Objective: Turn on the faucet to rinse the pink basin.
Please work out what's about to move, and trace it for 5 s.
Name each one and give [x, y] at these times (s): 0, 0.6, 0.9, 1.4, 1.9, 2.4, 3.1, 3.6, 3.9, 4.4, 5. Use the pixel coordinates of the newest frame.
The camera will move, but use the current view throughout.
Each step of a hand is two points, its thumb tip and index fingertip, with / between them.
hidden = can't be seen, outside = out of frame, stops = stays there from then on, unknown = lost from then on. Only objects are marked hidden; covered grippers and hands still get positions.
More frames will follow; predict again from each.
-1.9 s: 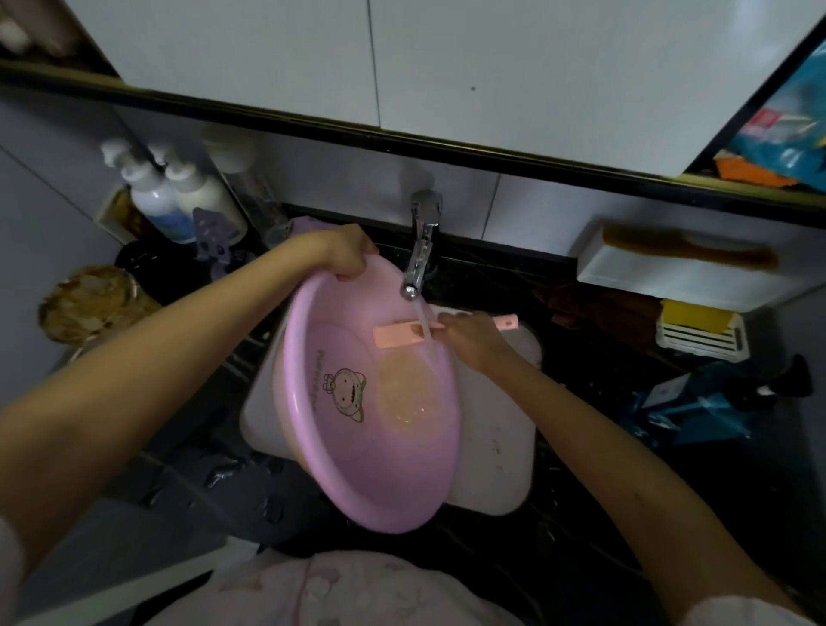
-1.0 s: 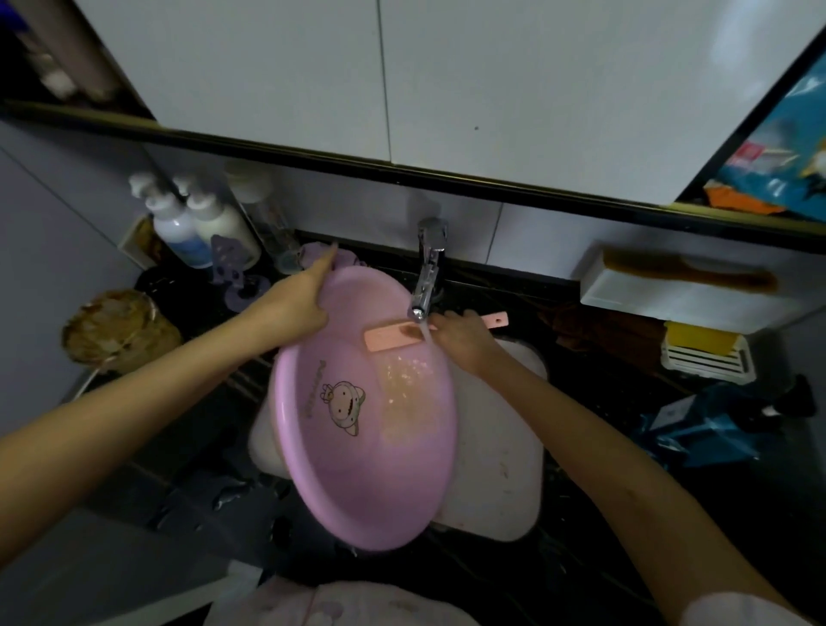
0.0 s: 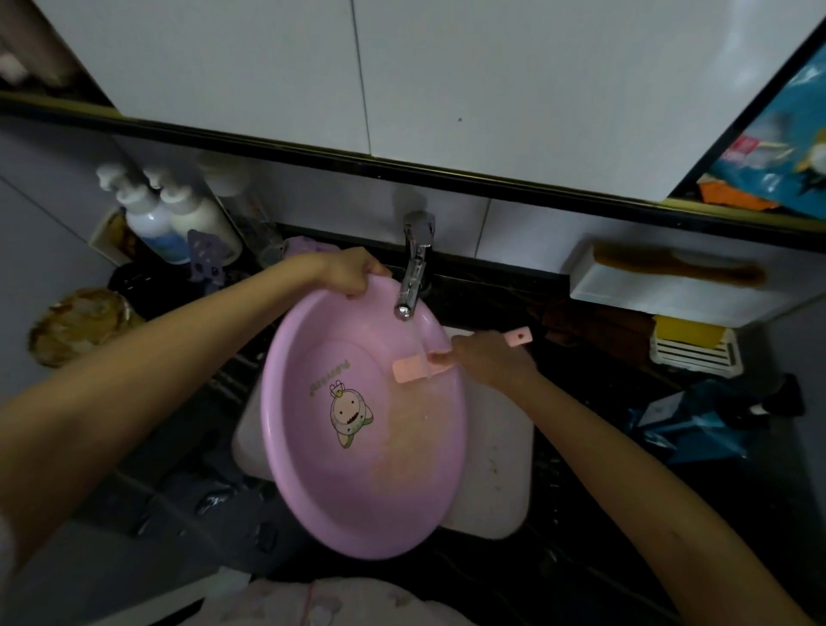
pink plastic basin: [365, 417] [365, 415] [365, 412] [357, 405] [376, 422] [462, 438] [428, 428] [441, 429] [451, 431] stops
pink scrub brush: [460, 355] [425, 321] [461, 379] [445, 471] [518, 443] [575, 400] [482, 380] [544, 426] [556, 420] stops
left hand: [343, 291]/[385, 288] [343, 292]/[384, 287] [340, 293]/[384, 285] [329, 304]/[342, 277] [318, 344]/[323, 334] [413, 387]/[409, 365] [420, 402]/[423, 367] [423, 409]/[436, 377] [433, 430]/[450, 396] [426, 406]/[449, 379] [425, 412]/[446, 379]
right hand: [439, 375]/[446, 353] [454, 354]/[425, 344] [448, 385]/[435, 368] [448, 479]/[430, 463] [488, 441]/[495, 433] [531, 397]/[524, 395] [472, 382]/[473, 326] [508, 410]/[497, 414] [522, 410]/[509, 409] [525, 413]/[528, 396] [525, 419]/[531, 396]

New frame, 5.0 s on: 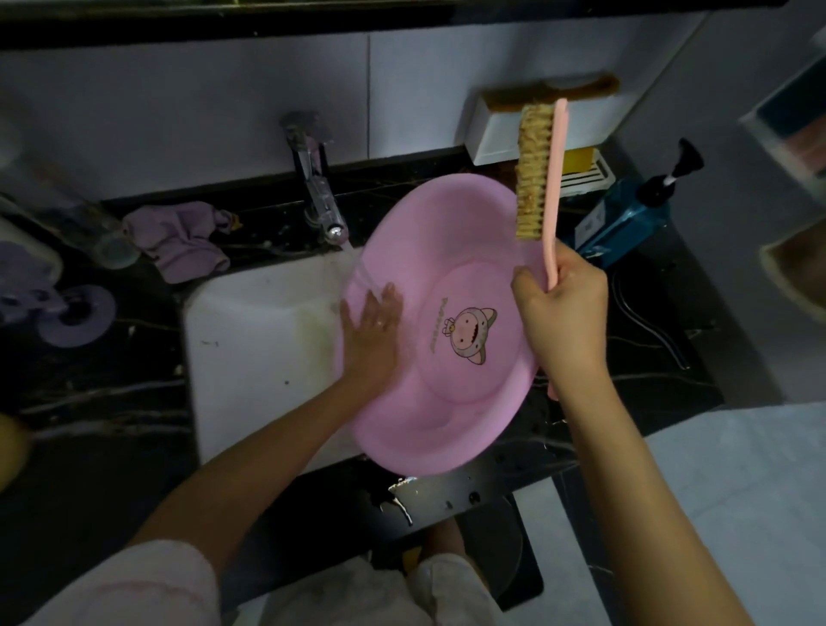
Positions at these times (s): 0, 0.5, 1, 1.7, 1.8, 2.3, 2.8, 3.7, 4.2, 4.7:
pink plastic basin: [441, 325] [446, 326] [428, 327] [443, 333] [445, 327] [451, 329] [443, 337] [437, 340] [387, 355] [325, 339]
pink scrub brush: [549, 250] [551, 251] [532, 320] [504, 225] [511, 220] [530, 225] [566, 278] [554, 255] [526, 301] [441, 300]
left hand: [392, 337]/[397, 295] [372, 324]/[378, 282] [359, 359]/[344, 317] [400, 329]/[405, 302] [403, 309]/[407, 278] [390, 306]/[368, 276] [343, 338]/[325, 308] [356, 325]/[366, 281] [245, 336]/[257, 321] [187, 320]/[186, 275]
right hand: [522, 266]/[514, 245] [525, 264]/[520, 242] [510, 323]/[553, 264] [496, 247]/[489, 200] [500, 242]/[495, 195] [507, 240]/[507, 192] [525, 292]/[539, 253] [523, 274]/[519, 239] [508, 318]/[496, 308] [436, 297]/[433, 277]

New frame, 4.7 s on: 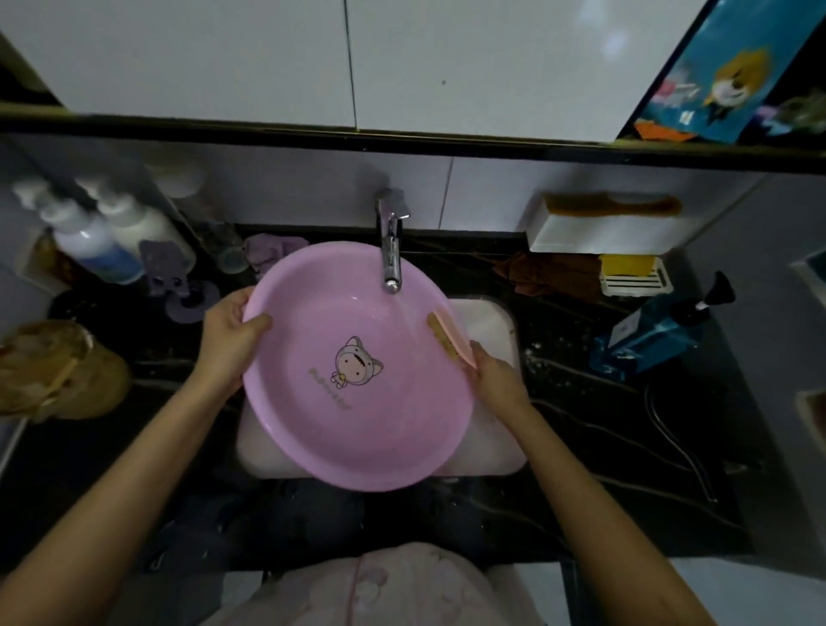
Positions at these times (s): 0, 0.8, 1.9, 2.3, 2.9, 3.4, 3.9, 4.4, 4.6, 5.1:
pink scrub brush: [470, 361] [447, 366] [448, 462] [436, 369] [425, 446] [333, 355] [332, 351] [422, 305] [437, 338] [402, 452]
left hand: [264, 324]/[274, 291] [275, 325]/[281, 282] [273, 324]/[280, 284] [274, 326]/[279, 281] [276, 327]/[281, 284] [274, 330]/[280, 290] [280, 327]/[283, 286] [269, 312]/[276, 263] stops
right hand: [465, 358]/[468, 339] [431, 366]/[429, 354] [431, 456]/[426, 451] [425, 367]/[421, 346] [410, 441]/[416, 443] [329, 365]/[329, 330] [340, 366]/[322, 332] [416, 309]/[408, 295] [428, 343]/[406, 323] [389, 452]/[386, 441]

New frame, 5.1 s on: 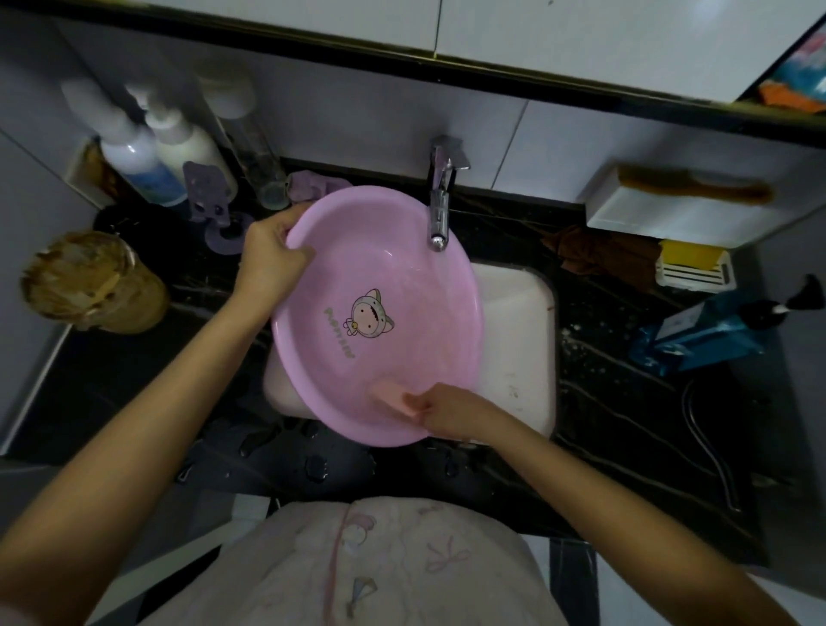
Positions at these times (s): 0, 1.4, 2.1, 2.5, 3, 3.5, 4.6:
pink plastic basin: [377, 316] [422, 349] [396, 354] [392, 334] [487, 348] [512, 316] [377, 327]
pink scrub brush: [422, 412] [568, 339] [521, 381] [519, 367] [652, 334] [665, 317] [481, 337]
left hand: [304, 253]/[315, 200] [321, 315]/[325, 282] [298, 283]/[319, 263] [304, 273]/[308, 221] [372, 313]/[382, 320] [419, 317]/[400, 308] [301, 277]/[302, 267]
right hand: [410, 410]/[407, 399] [534, 341]/[539, 329] [491, 369]/[495, 376] [484, 355]/[488, 353] [606, 331]/[607, 311] [631, 313]/[640, 309] [469, 315]/[459, 331]

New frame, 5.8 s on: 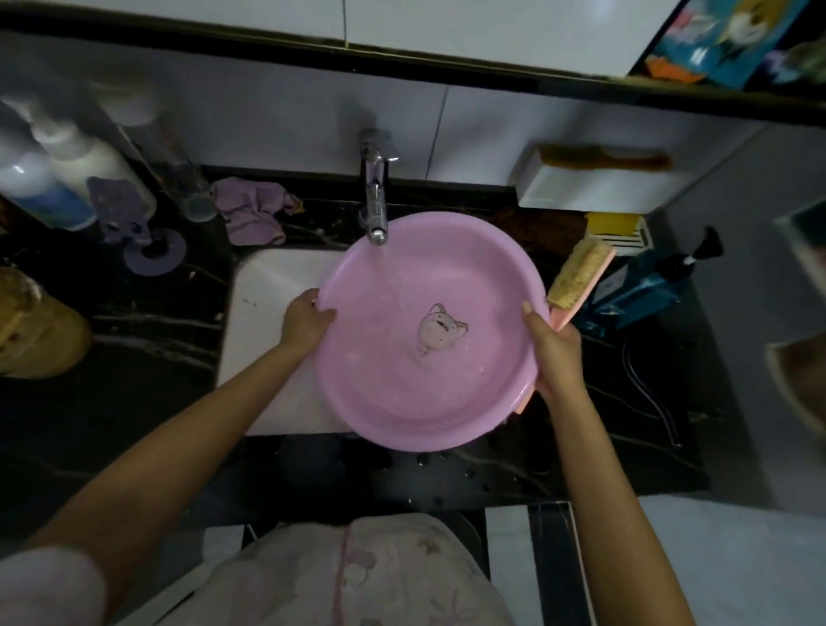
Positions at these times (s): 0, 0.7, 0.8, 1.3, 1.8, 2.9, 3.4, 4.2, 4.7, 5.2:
pink plastic basin: [432, 332] [487, 335] [487, 334] [493, 316] [485, 289] [308, 330] [302, 313] [444, 314] [466, 314] [472, 288]
pink scrub brush: [560, 318] [603, 328] [593, 325] [604, 317] [618, 291] [424, 323] [432, 301] [557, 266] [582, 314] [554, 391]
left hand: [331, 312]/[324, 301] [427, 397]/[419, 363] [424, 362]/[422, 326] [417, 389]/[429, 379] [403, 329]/[396, 309] [218, 328]/[211, 311] [207, 337]/[199, 321] [377, 320]/[385, 281] [416, 348]/[420, 308] [410, 364]/[377, 329]
right hand: [524, 305]/[528, 298] [561, 307]/[554, 318] [553, 307]/[546, 320] [561, 300]/[555, 329] [563, 279]/[560, 312] [405, 306]/[406, 329] [400, 300]/[407, 310] [517, 264]/[519, 266] [530, 306]/[531, 336] [510, 347]/[509, 372]

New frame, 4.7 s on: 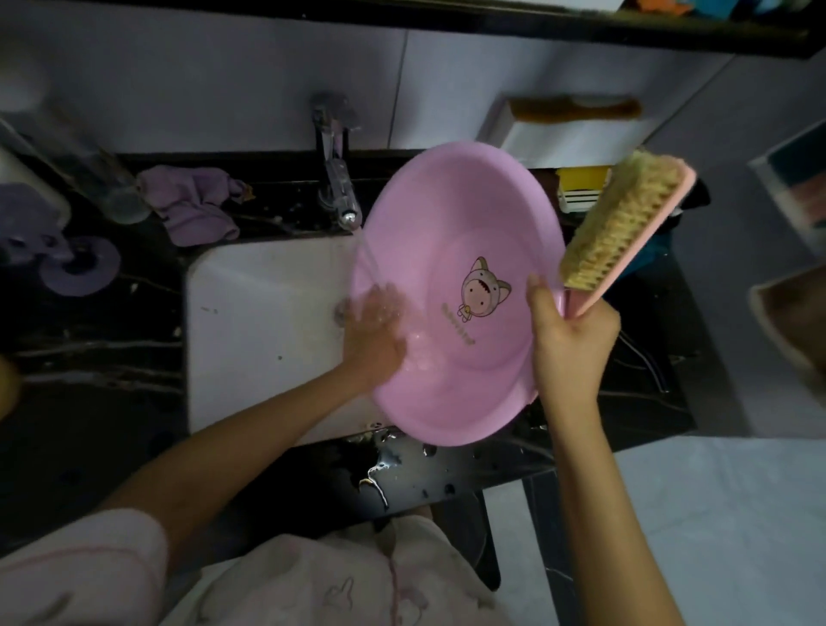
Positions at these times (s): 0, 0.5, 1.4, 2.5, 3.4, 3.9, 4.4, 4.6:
pink plastic basin: [457, 294] [460, 266] [449, 290] [467, 310] [451, 298] [458, 389] [316, 477] [338, 407]
pink scrub brush: [592, 284] [576, 372] [577, 335] [569, 235] [592, 397] [595, 406] [491, 446] [490, 421]
left hand: [402, 333]/[400, 291] [399, 352]/[358, 319] [428, 344]/[409, 310] [406, 439]/[416, 346] [361, 324]/[377, 308] [339, 447]/[377, 389] [197, 584]/[262, 514] [234, 496]/[284, 442]
right hand: [533, 281]/[542, 315] [522, 330]/[523, 357] [518, 312]/[531, 348] [554, 223]/[535, 264] [573, 377]/[558, 390] [586, 390]/[572, 360] [476, 446]/[458, 433] [482, 423]/[466, 406]

